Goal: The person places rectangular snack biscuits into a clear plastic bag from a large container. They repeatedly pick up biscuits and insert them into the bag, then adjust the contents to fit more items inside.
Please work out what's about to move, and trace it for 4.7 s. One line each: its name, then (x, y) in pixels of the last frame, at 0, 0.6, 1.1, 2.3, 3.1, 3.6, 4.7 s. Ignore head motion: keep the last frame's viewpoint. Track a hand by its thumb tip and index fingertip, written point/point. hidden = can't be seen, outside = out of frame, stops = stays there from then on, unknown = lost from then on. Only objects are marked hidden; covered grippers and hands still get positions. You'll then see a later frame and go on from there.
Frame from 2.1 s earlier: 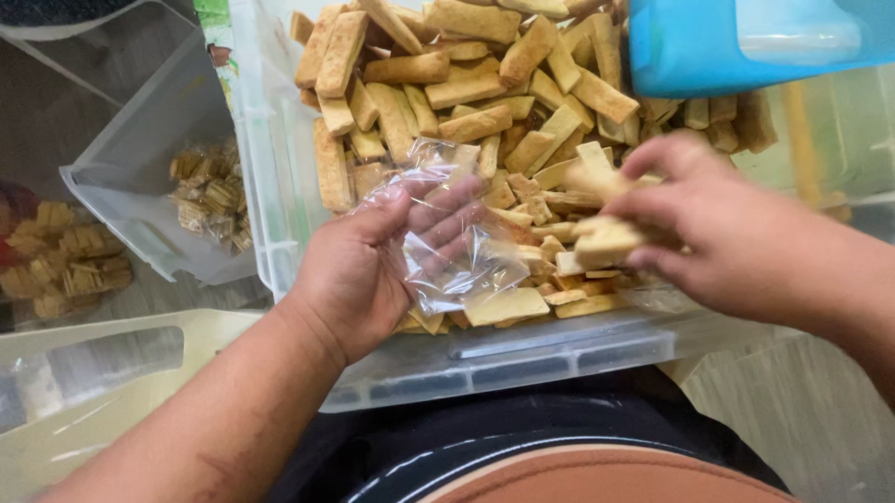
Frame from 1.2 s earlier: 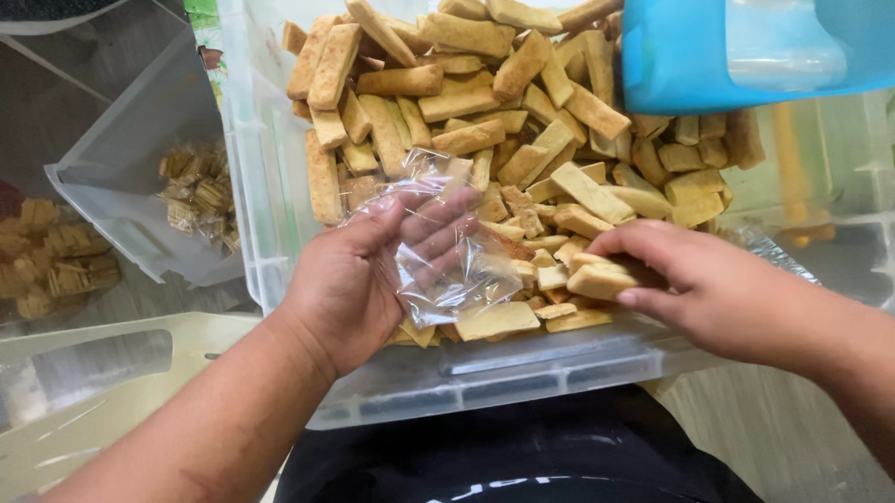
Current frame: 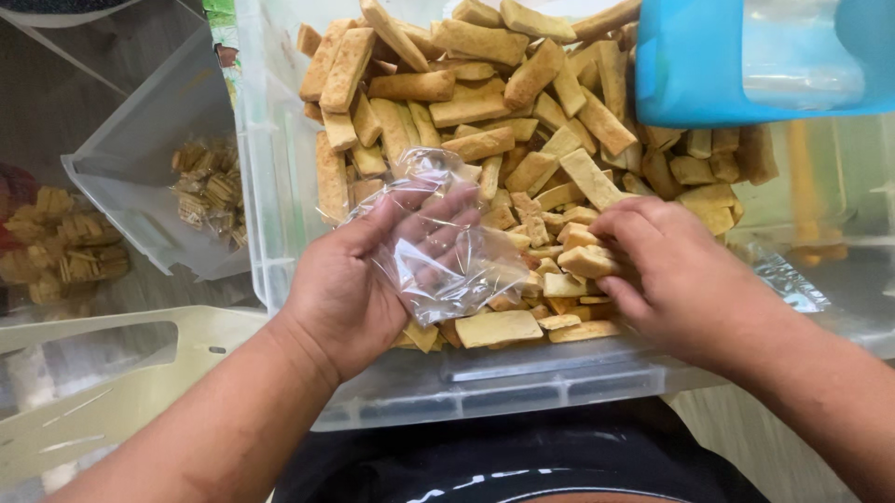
clear plastic bag: (439, 240) (444, 244) (447, 247) (431, 229) (441, 242) (459, 213) (537, 193)
small stack of biscuits: (593, 260) (585, 262) (599, 254) (624, 245) (684, 231) (620, 233) (523, 196)
left hand: (385, 195)/(436, 181) (388, 195)/(439, 182) (396, 196)/(449, 185) (379, 179)/(427, 169) (392, 203)/(441, 185) (382, 182)/(446, 171) (596, 213)/(602, 206)
right hand: (605, 282)/(602, 226) (601, 291)/(581, 219) (610, 281)/(597, 209) (616, 268)/(625, 213) (703, 242)/(686, 214) (632, 264)/(609, 192) (558, 245)/(562, 179)

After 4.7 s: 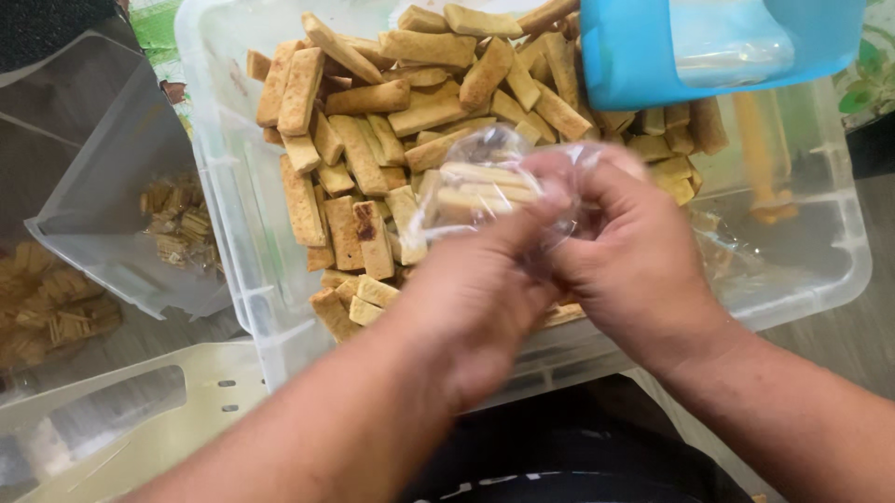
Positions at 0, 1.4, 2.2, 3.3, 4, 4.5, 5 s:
clear plastic bag: (492, 189) (491, 293) (456, 238) (478, 281) (458, 237) (496, 237) (511, 254)
small stack of biscuits: (478, 193) (453, 320) (437, 275) (462, 314) (452, 275) (477, 276) (487, 295)
golden rectangular biscuit: (561, 113) (561, 113) (561, 111) (484, 273) (463, 228) (486, 212) (505, 254)
long pale biscuit: hidden hidden hidden hidden (625, 168) (606, 187) (545, 239)
left hand: (550, 202)/(557, 194) (476, 257)/(501, 261) (440, 219)/(457, 218) (475, 251)/(485, 249) (441, 218)/(461, 197) (477, 215)/(494, 201) (490, 209)/(521, 218)
right hand: (516, 237)/(515, 172) (584, 292)/(579, 289) (564, 173)/(572, 141) (560, 270)/(516, 269) (660, 192)/(640, 145) (625, 209)/(598, 176) (569, 275)/(546, 228)

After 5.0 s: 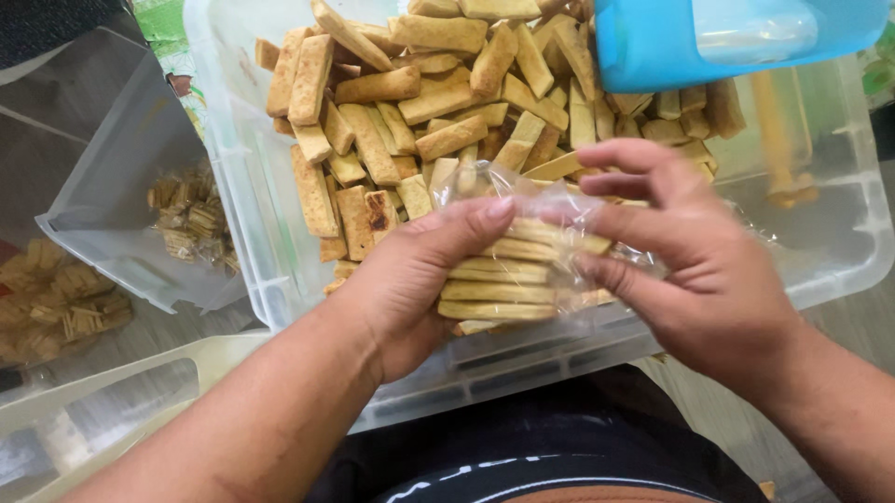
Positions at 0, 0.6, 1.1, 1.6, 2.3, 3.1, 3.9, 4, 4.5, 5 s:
clear plastic bag: (520, 251) (488, 256) (484, 279) (485, 268) (478, 301) (488, 312) (497, 328) (501, 323) (509, 327) (508, 294)
small stack of biscuits: (496, 293) (479, 294) (462, 319) (467, 308) (463, 330) (470, 342) (470, 355) (470, 355) (472, 356) (481, 331)
golden rectangular biscuit: (515, 251) (494, 251) (471, 278) hidden hidden hidden hidden hidden hidden hidden
long pale biscuit: (555, 236) (495, 224) (488, 253) (466, 241) (463, 264) (472, 278) (486, 292) (483, 293) (481, 296) (483, 267)
left hand: (499, 205)/(530, 215) (489, 210)/(518, 209) (468, 239)/(508, 236) (455, 238)/(484, 220) (466, 265)/(490, 243) (475, 284)/(499, 254) (478, 298)/(501, 266) (476, 298)/(499, 267) (467, 291)/(496, 268) (474, 267)/(501, 247)
right hand: (580, 272)/(557, 225) (603, 201)/(586, 197) (549, 251)/(554, 244) (545, 241)/(522, 173) (536, 277)/(543, 270) (556, 283)/(560, 284) (562, 307)/(588, 300) (564, 315)/(589, 304) (567, 313)/(594, 300) (562, 276)/(574, 243)

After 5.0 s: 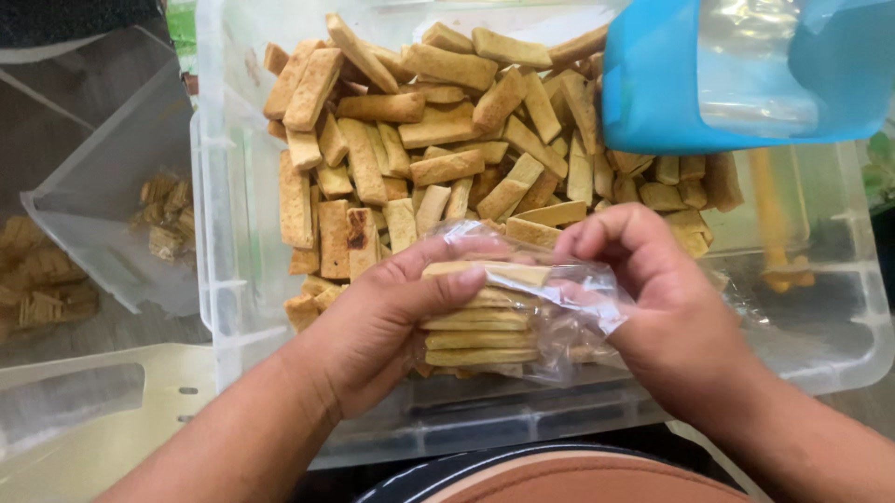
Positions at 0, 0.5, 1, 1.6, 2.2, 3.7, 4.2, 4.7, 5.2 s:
clear plastic bag: (510, 305) (473, 272) (472, 270) (478, 269) (486, 271) (518, 280) (515, 292) (515, 276) (524, 266)
small stack of biscuits: (480, 340) (446, 315) (447, 314) (450, 309) (460, 310) (501, 319) (498, 333) (494, 317) (499, 310)
long pale biscuit: (487, 274) (443, 243) (445, 242) (449, 241) (459, 241) (515, 256) hidden hidden hidden
flat yellow biscuit: (688, 232) (677, 238) (636, 214) hidden hidden (557, 234) (565, 261) (527, 235) (528, 223)
left hand: (478, 272)/(507, 257) (429, 237)/(455, 214) (426, 241)/(453, 213) (429, 241)/(458, 214) (441, 239)/(467, 214) (495, 231)/(525, 227) (489, 235)/(525, 240) (472, 199)/(514, 218) (494, 207)/(535, 219)
right hand: (567, 292)/(581, 258) (643, 256)/(668, 225) (643, 236)/(660, 220) (568, 236)/(580, 218) (577, 258)/(605, 257) (592, 273)/(563, 226) (585, 279)/(568, 239) (587, 275)/(563, 229) (601, 251)/(589, 230)

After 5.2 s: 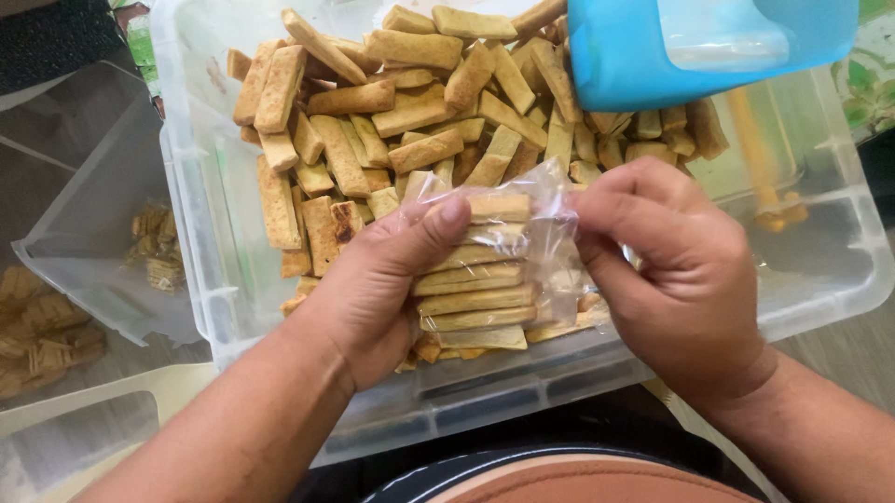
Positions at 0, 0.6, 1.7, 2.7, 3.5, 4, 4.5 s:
clear plastic bag: (496, 254) (504, 270) (512, 273) (489, 265) (519, 270) (499, 263) (487, 240)
small stack of biscuits: (475, 302) (482, 311) (492, 319) (472, 302) (488, 316) (476, 305) (462, 280)
flat yellow biscuit: (489, 208) (508, 222) (487, 217) (465, 207) (496, 203) (469, 202) (448, 182)
left hand: (457, 197)/(505, 206) (489, 205)/(512, 228) (505, 221)/(530, 236) (490, 206)/(502, 221) (520, 236)/(531, 232) (487, 224)/(490, 221) (472, 194)/(475, 193)
right hand: (573, 232)/(558, 211) (562, 232)/(553, 217) (548, 228)/(531, 219) (535, 282)/(519, 262) (566, 251)/(567, 226) (609, 228)/(596, 227) (643, 170)/(630, 144)

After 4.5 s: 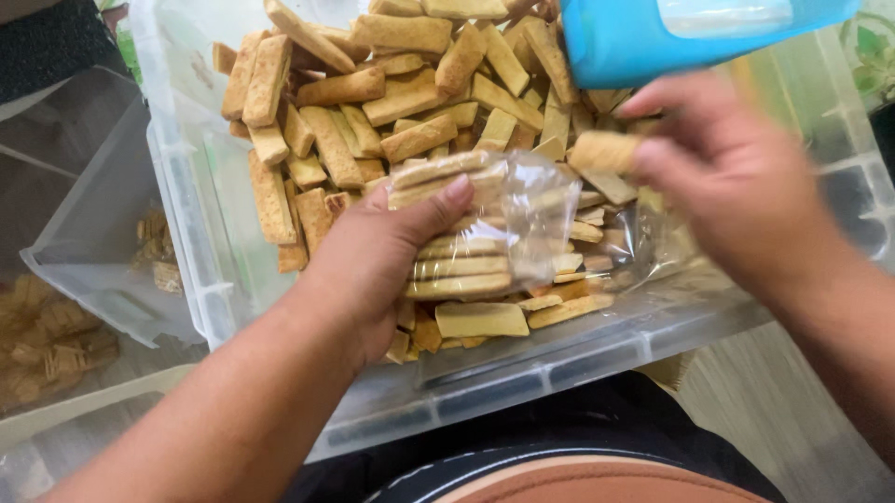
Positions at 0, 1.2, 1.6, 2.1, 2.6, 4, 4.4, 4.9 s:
clear plastic bag: (482, 226) (500, 241) (513, 220) (510, 219) (533, 237) (545, 243) (541, 239) (514, 254)
small stack of biscuits: (459, 268) (485, 294) (496, 263) (483, 263) (504, 283) (520, 292) (512, 294) (489, 301)
flat yellow biscuit: (441, 169) (495, 175) (479, 159) (463, 160) (497, 174) (508, 176) (502, 174) (477, 190)
rectangular biscuit: (608, 152) (545, 275) (627, 181) (595, 195) (548, 222) (531, 214) (527, 216) (481, 230)
left hand: (465, 179)/(469, 179) (514, 200)/(504, 195) (490, 169)/(493, 167) (469, 167)/(493, 170) (506, 170)/(521, 187) (535, 208)/(529, 202) (534, 210)/(532, 192) (513, 235)/(505, 215)
right hand: (640, 149)/(626, 122) (587, 244)/(554, 240) (672, 167)/(624, 186) (648, 204)/(625, 180) (591, 249)/(586, 222) (588, 202)/(597, 157) (582, 225)/(579, 145) (540, 236)/(545, 191)

